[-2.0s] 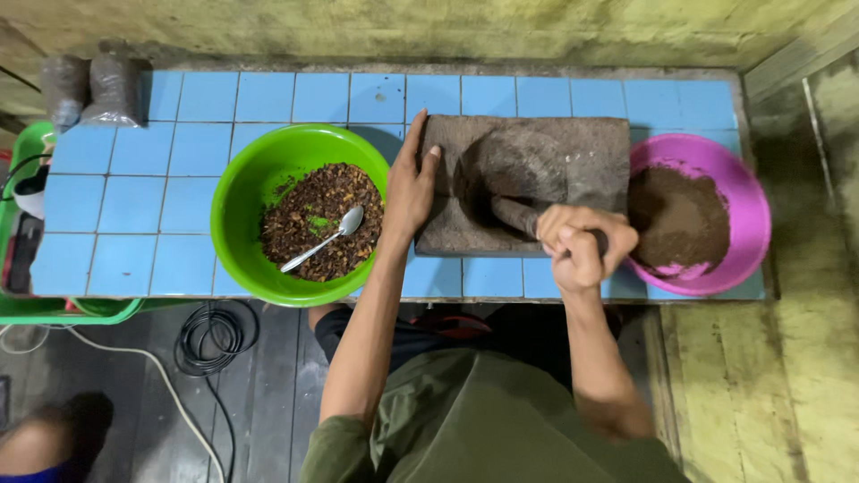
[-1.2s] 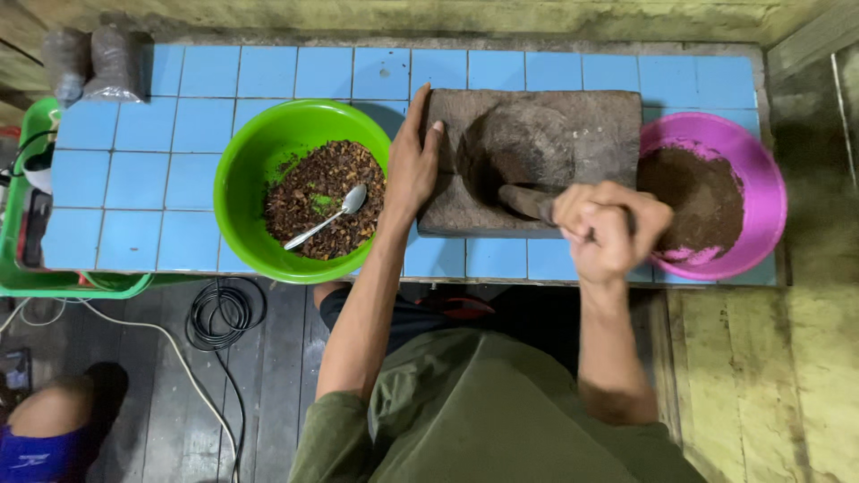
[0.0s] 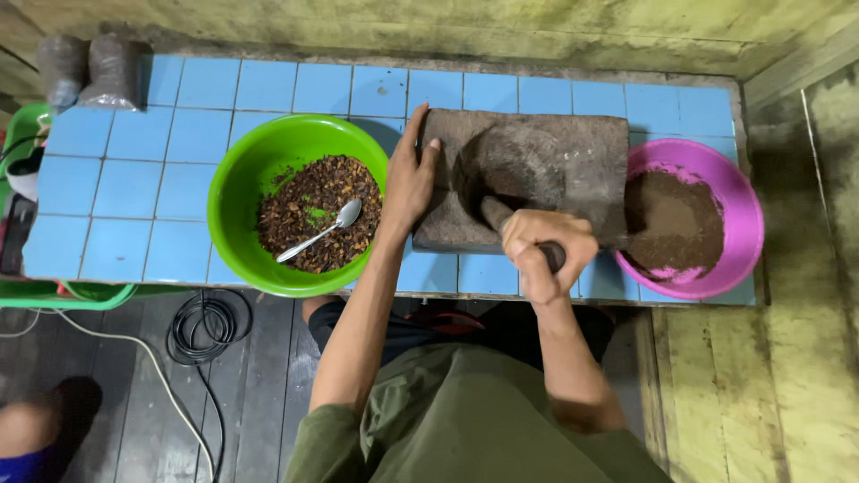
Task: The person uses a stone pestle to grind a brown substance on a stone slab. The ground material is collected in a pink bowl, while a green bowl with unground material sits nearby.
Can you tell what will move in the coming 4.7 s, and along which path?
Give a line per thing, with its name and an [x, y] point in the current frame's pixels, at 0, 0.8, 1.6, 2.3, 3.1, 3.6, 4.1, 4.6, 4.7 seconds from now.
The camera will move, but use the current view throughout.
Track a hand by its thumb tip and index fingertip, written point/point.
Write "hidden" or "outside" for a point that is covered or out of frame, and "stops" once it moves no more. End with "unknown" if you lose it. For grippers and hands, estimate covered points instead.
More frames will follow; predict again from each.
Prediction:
dark pestle: [505, 220] [556, 221] [529, 212] [558, 223] [542, 231] [548, 223] [562, 219] [569, 211] [568, 213]
right hand: [505, 232]/[519, 268] [611, 232]/[604, 238] [568, 220]/[566, 244] [627, 210]/[615, 235] [595, 249]/[591, 274] [595, 239]/[595, 260] [611, 226]/[604, 251] [647, 206]/[637, 231] [644, 218]/[634, 241]

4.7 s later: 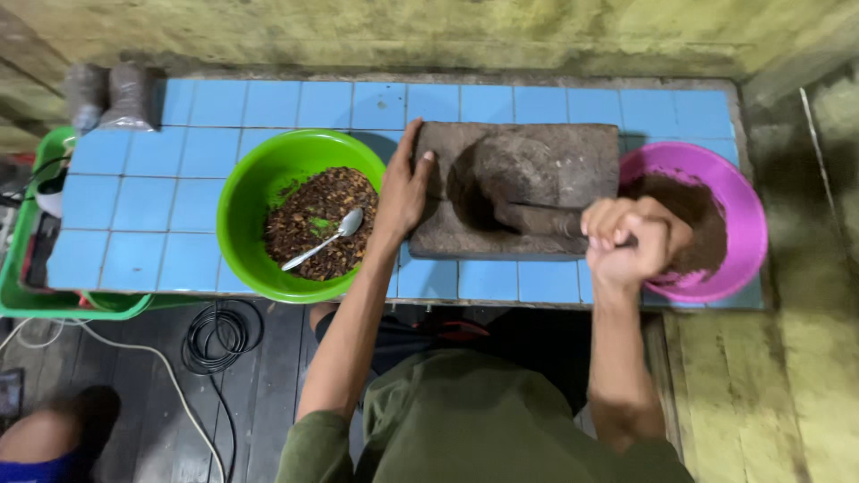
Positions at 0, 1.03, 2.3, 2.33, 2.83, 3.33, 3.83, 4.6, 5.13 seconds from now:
dark pestle: [557, 223] [539, 219] [537, 240] [536, 239] [534, 227] [533, 215] [530, 230] [512, 216] [502, 218]
right hand: [630, 226]/[623, 249] [595, 203]/[591, 230] [581, 250]/[579, 274] [580, 252]/[578, 277] [570, 243]/[569, 267] [583, 207]/[581, 234] [585, 245]/[580, 256] [549, 227]/[550, 247] [537, 229]/[537, 248]

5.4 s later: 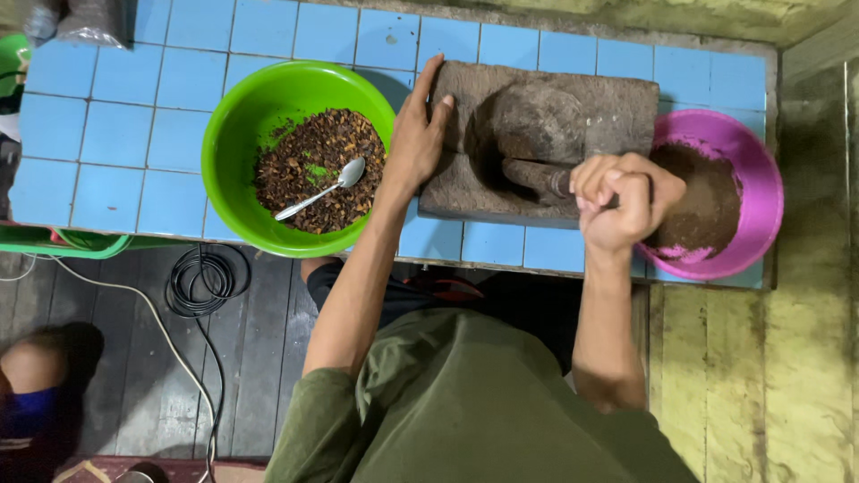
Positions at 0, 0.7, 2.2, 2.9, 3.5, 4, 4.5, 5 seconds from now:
dark pestle: [553, 181] [586, 196] [575, 180] [586, 200] [560, 179] [545, 200] [526, 188] [586, 214]
left hand: [448, 99]/[440, 57] [449, 98]/[442, 55] [455, 101]/[444, 54] [452, 114]/[444, 66] stops
right hand: [605, 183]/[602, 208] [670, 203]/[651, 230] [656, 172]/[643, 196] [670, 209]/[648, 233] [629, 174]/[623, 198] [587, 232]/[587, 250] [551, 214]/[572, 246] [645, 241]/[644, 252]

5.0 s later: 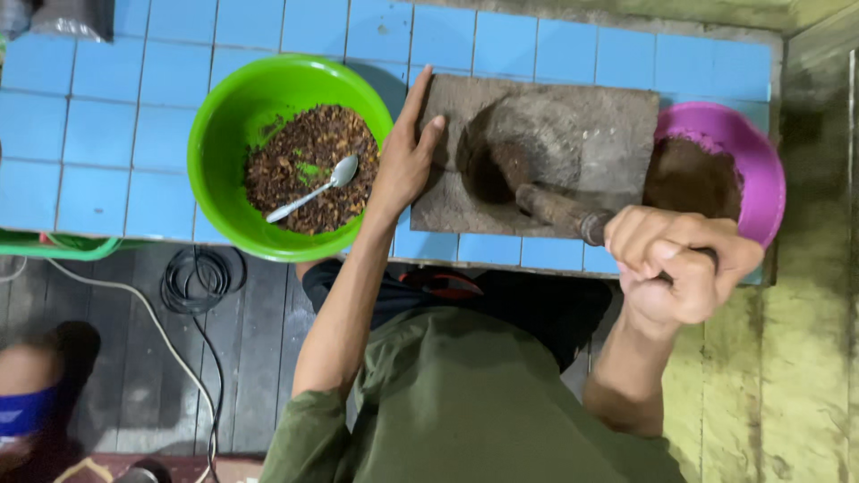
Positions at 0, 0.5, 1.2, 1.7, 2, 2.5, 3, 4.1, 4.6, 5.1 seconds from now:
dark pestle: [585, 223] [575, 214] [578, 201] [551, 221] [510, 192] [491, 181] [501, 185] [591, 201] [569, 204] [543, 199]
right hand: [647, 251]/[646, 264] [624, 245]/[618, 237] [648, 207]/[640, 225] [596, 254]/[593, 278] [507, 219]/[517, 243] [442, 240]/[469, 258] [456, 231]/[480, 257] [686, 186]/[667, 220] [645, 219]/[632, 246] [572, 228]/[570, 254]

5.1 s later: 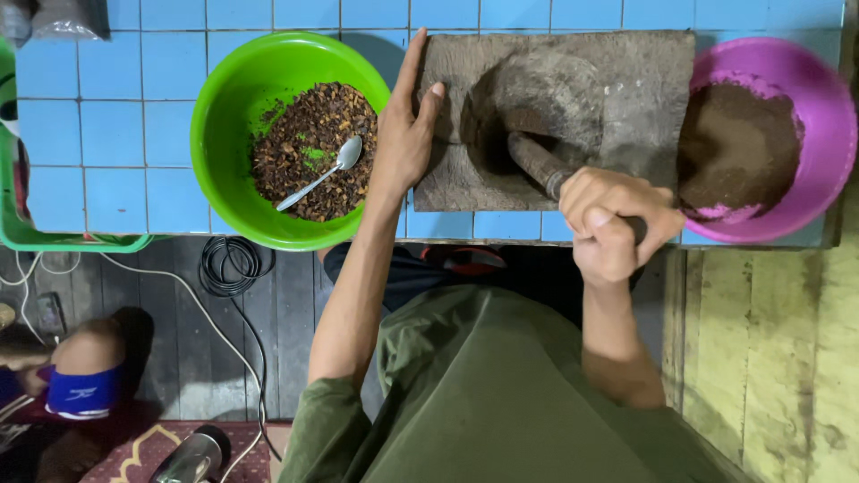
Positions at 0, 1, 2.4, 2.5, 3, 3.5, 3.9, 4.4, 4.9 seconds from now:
dark pestle: [552, 176] [599, 152] [564, 191] [561, 200] [602, 192] [592, 196] [564, 169] [584, 164] [598, 140]
right hand: [585, 207]/[584, 235] [730, 140]/[691, 170] [620, 209]/[618, 234] [621, 227]/[618, 251] [704, 200]/[690, 230] [677, 210]/[660, 240] [623, 170]/[617, 199] [681, 161]/[659, 191] [712, 128]/[683, 157]

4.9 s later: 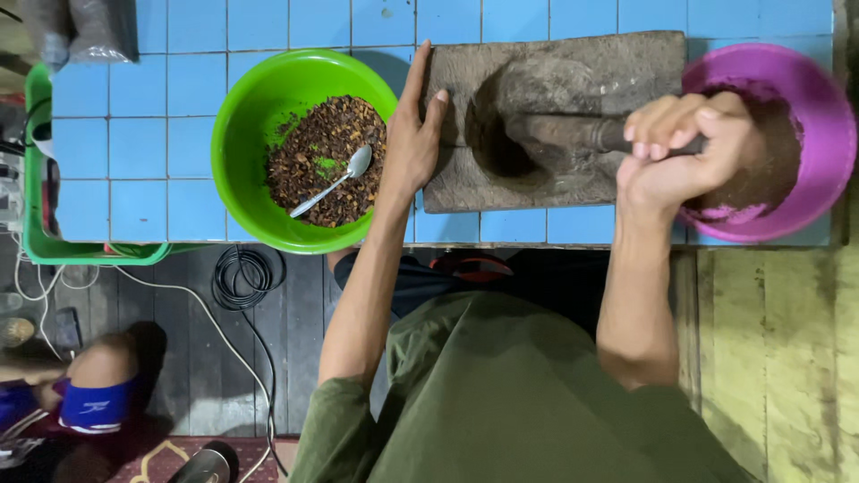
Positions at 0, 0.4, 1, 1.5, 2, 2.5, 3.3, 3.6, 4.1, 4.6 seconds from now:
dark pestle: [596, 134] [611, 176] [562, 186] [514, 166] [495, 190] [561, 145] [588, 160] [573, 150] [557, 159] [576, 159]
right hand: [704, 118]/[678, 147] [732, 164]/[708, 202] [615, 217]/[612, 238] [507, 223]/[519, 250] [457, 180]/[456, 202] [605, 134]/[604, 144] [664, 177]/[659, 195] [651, 141]/[637, 166] [607, 179]/[608, 199] [650, 175]/[644, 192]

